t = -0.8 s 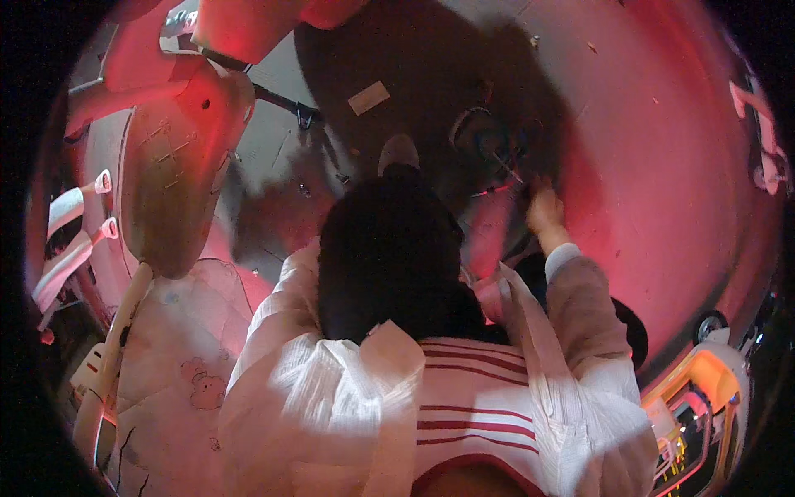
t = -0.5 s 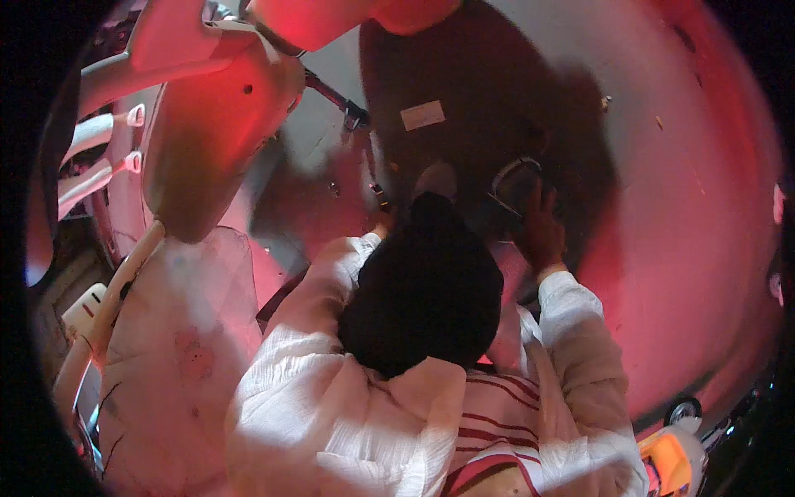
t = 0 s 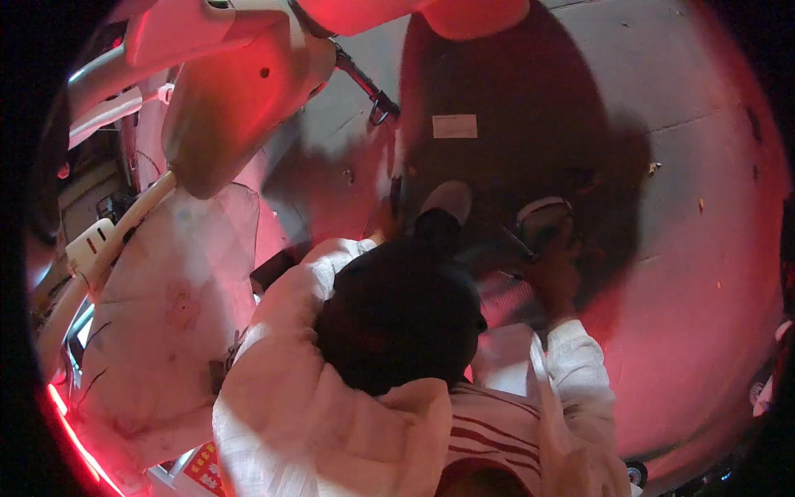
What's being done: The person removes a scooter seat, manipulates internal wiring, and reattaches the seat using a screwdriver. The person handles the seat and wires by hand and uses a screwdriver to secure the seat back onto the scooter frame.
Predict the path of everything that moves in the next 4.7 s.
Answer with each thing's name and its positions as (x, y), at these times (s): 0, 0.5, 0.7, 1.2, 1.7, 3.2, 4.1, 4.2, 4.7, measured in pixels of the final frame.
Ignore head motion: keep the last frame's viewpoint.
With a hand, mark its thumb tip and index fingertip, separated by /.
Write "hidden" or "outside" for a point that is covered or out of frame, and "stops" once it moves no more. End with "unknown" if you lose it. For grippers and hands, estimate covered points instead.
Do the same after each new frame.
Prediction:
long screwdriver: (522, 245) (553, 271) (554, 275) (552, 272) hidden (685, 331) (532, 371) (536, 356) (517, 317)
round green container: (544, 224) (590, 230) (591, 231) (589, 229) (597, 229) (578, 252) stops
long metal wrench: (396, 184) (399, 209) stops
small rectangular box: hidden hidden hidden hidden (282, 306) (289, 314) (333, 315) (345, 318) (350, 315)
left hand: (401, 207)/(394, 200) (382, 178)/(373, 170) (365, 163)/(358, 161) (366, 171)/(366, 168) (359, 157)/(372, 157) (309, 306)/(296, 305) (348, 318)/(327, 310) (347, 322)/(334, 313) (330, 341)/(329, 336)
right hand: (521, 262)/(574, 223) (559, 256)/(614, 229) (561, 259)/(602, 231) (563, 253)/(602, 233) (585, 253)/(614, 224) (666, 340)/(674, 327) (501, 376)/(534, 348) (505, 363)/(539, 335) (498, 337)/(530, 307)

